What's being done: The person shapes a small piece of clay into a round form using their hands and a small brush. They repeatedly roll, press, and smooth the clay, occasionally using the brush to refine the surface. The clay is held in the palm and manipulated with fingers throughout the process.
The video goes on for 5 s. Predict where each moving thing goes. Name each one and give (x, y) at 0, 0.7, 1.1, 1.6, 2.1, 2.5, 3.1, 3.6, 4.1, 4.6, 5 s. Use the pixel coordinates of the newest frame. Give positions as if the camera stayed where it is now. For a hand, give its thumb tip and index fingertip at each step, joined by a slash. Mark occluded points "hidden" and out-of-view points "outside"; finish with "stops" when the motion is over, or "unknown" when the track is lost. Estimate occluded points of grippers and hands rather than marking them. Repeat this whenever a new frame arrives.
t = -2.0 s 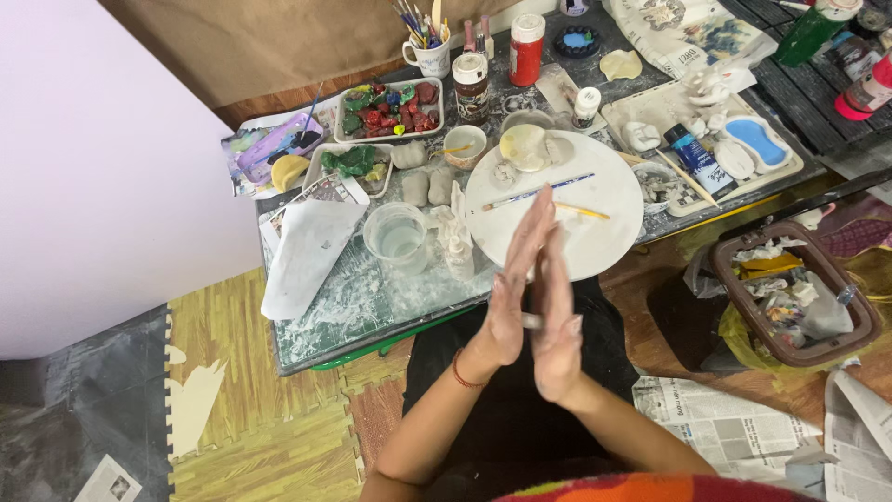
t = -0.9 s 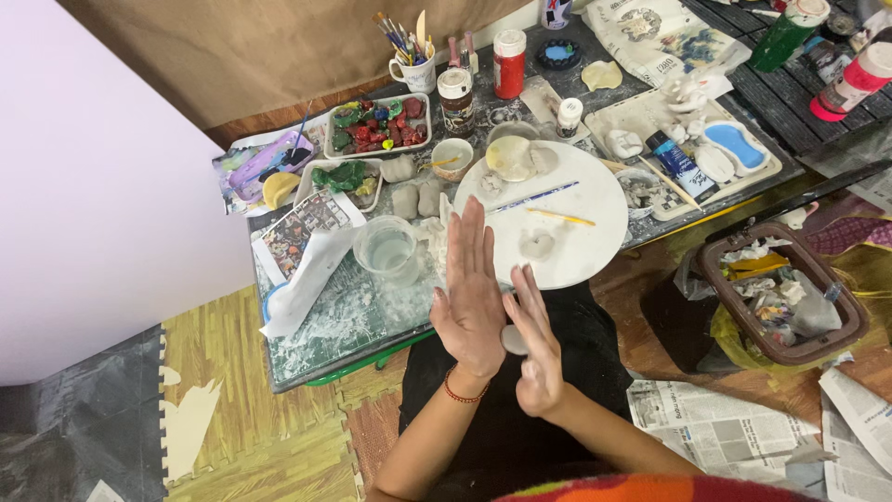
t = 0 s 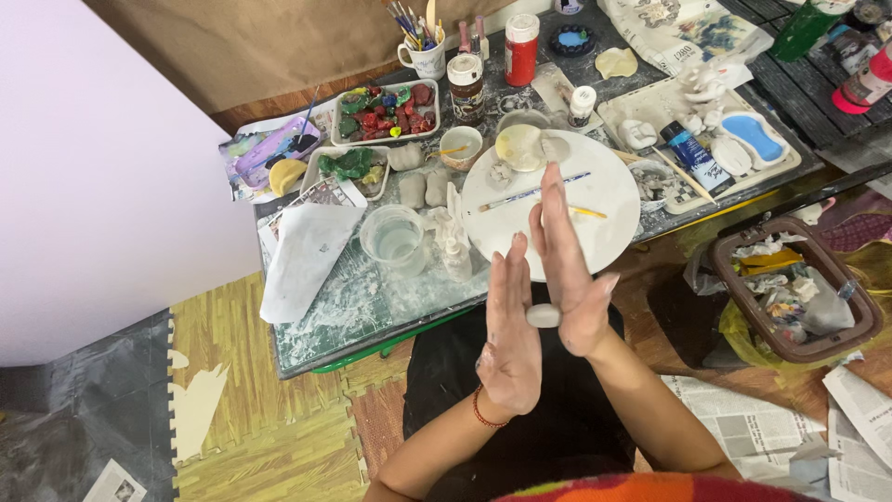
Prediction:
small rounded clay piece: (544, 317) (528, 318) (532, 326) (523, 322) (556, 324) (575, 312) (591, 321) (584, 308) (582, 314) (579, 306) (572, 308)
left hand: (489, 344)/(497, 253) (485, 294)/(501, 206) (475, 251)/(520, 198) (438, 252)/(501, 185) (498, 269)/(533, 208) (576, 326)/(593, 316) (565, 317)/(601, 310) (556, 309)/(603, 296) (558, 310)/(604, 302) (541, 299)/(596, 292) (546, 304)/(596, 286)
right hand: (620, 278)/(557, 180) (570, 335)/(549, 227) (614, 338)/(592, 229) (536, 368)/(563, 285) (547, 341)/(600, 282) (571, 337)/(623, 281) (574, 337)/(632, 281) (586, 325)/(607, 276) (595, 302)/(596, 285) (566, 318)/(575, 281) (614, 282)/(595, 272)

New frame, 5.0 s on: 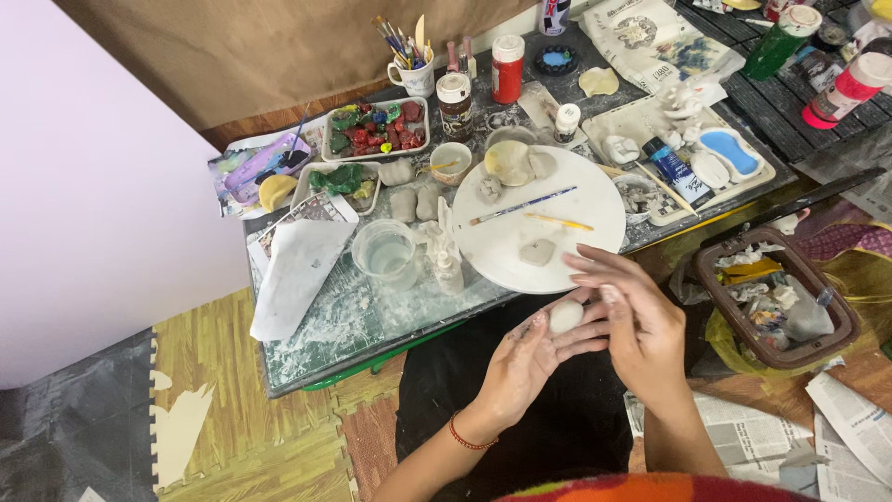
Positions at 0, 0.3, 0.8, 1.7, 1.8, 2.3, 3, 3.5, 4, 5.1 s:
small rounded clay piece: (564, 317) (556, 326) (554, 334) (559, 332) (559, 330) (564, 330) (569, 333) (571, 338) (572, 334) (578, 329)
left hand: (539, 314)/(587, 295) (577, 337)/(583, 298) (568, 346)/(565, 300) (576, 340)/(569, 297) (579, 339)/(567, 301) (573, 337)/(572, 300) (578, 336)/(575, 299) (576, 342)/(578, 303) stops
right hand: (605, 290)/(586, 281) (620, 314)/(641, 311) (552, 345)/(573, 317) (598, 308)/(597, 302) (613, 307)/(602, 301) (549, 345)/(569, 325) (548, 346)/(577, 304) (583, 318)/(577, 310) (572, 336)/(572, 314) (564, 336)/(593, 303)

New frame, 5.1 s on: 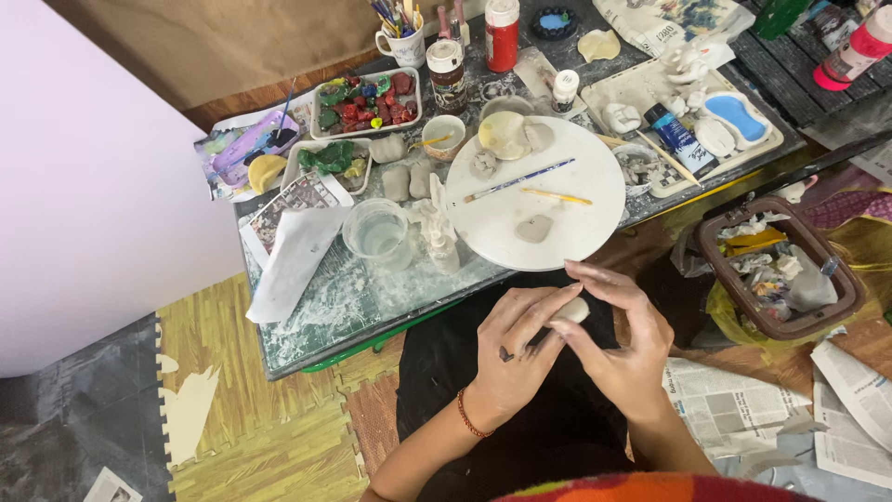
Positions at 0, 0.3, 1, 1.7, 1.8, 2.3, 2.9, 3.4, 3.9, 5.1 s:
left hand: (575, 325)/(574, 286) (573, 324)/(571, 284) (574, 328)/(573, 293) (568, 323)/(571, 291) (563, 313)/(567, 291) (566, 312)/(573, 286) (569, 327)/(572, 310) (574, 323)/(579, 312) (583, 335)/(586, 319) (569, 330)/(579, 318)
right hand: (557, 318)/(587, 283) (596, 293)/(591, 290) (594, 298)/(580, 292) (573, 314)/(567, 298) (571, 316)/(565, 301) (561, 307)/(582, 298) (559, 330)/(565, 292) (557, 329)/(562, 297) (561, 327)/(566, 292) (555, 335)/(558, 297)

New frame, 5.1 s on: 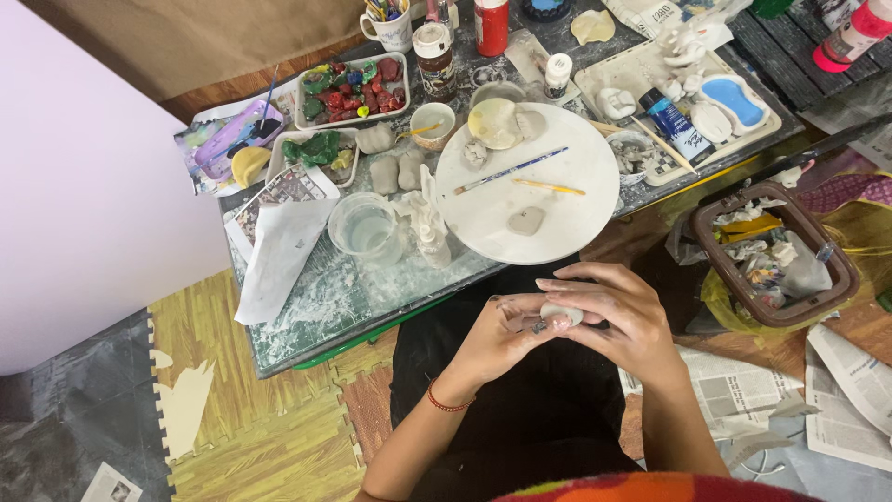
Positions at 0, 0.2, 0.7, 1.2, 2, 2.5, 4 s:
small rounded clay piece: (562, 314) (557, 310) (564, 309) (563, 312) (565, 307) (614, 234) (527, 231)
round white turntable: (528, 183) (528, 183) (528, 183) (528, 183) (528, 183) (530, 185) (466, 125)
left hand: (565, 325)/(575, 312) (567, 322)/(576, 312) (564, 321)/(571, 311) (561, 320)/(563, 309) (570, 325)/(579, 308) (541, 252)/(500, 204) (478, 256)/(476, 209)
right hand: (550, 330)/(553, 292) (552, 328)/(555, 291) (552, 324)/(569, 288) (549, 338)/(557, 292) (554, 331)/(562, 285) (594, 250)/(613, 204) (546, 253)/(534, 213)

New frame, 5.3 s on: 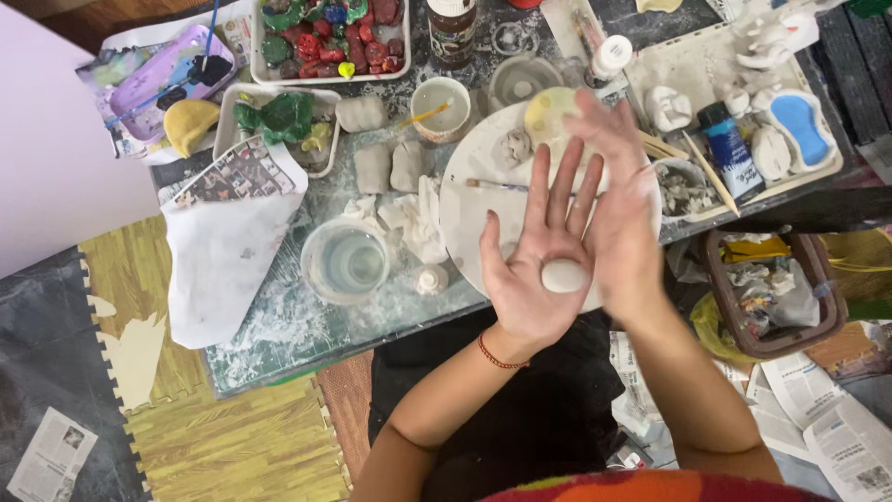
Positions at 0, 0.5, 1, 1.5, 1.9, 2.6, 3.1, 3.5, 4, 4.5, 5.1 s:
small rounded clay piece: (563, 276) (555, 262) (545, 270) (547, 289) (547, 289) (553, 297) (556, 296) (560, 296) (600, 287) (587, 296) (545, 299)
left hand: (487, 218)/(547, 151) (486, 207)/(550, 156) (499, 205)/(563, 166) (451, 225)/(545, 155) (448, 227)/(542, 153) (460, 227)/(554, 158) (468, 228)/(557, 160) (469, 229)/(562, 160) (591, 290)/(612, 273) (582, 315)/(593, 291) (504, 232)/(571, 197)
right hand: (653, 177)/(575, 127) (565, 167)/(543, 128) (515, 225)/(502, 172) (539, 300)/(584, 248) (536, 312)/(580, 252) (536, 316)/(565, 262) (546, 314)/(580, 269) (550, 317)/(594, 272) (586, 300)/(632, 267) (578, 306)/(605, 271) (541, 334)/(577, 254)

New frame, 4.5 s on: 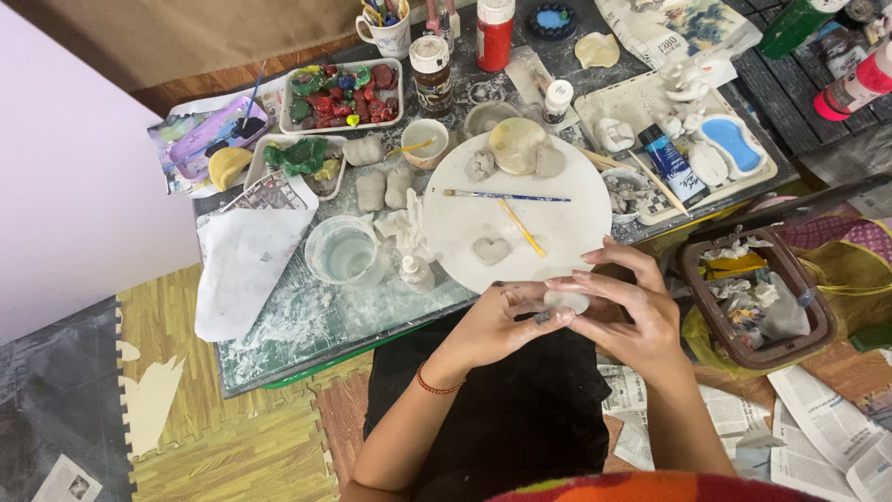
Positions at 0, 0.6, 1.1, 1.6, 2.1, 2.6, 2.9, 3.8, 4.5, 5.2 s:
small rounded clay piece: (566, 301) (524, 305) (530, 317) (530, 313) (529, 308) (513, 313) (523, 328) (544, 258) (501, 238) (500, 238)
left hand: (562, 321)/(573, 296) (481, 241)/(547, 205) (502, 269)/(547, 208) (501, 268)/(543, 208) (489, 264)/(539, 210) (442, 258)/(518, 202) (469, 247)/(546, 222) (518, 302)/(481, 252) (502, 278)/(485, 222) (508, 276)/(478, 222)
right hand: (558, 311)/(580, 276) (522, 340)/(553, 260) (549, 302)/(572, 201) (564, 272)/(571, 182) (568, 264)/(582, 187) (528, 347)/(567, 302) (523, 349)/(549, 297) (542, 277)/(553, 243) (517, 253)/(512, 220) (506, 257)/(504, 230)

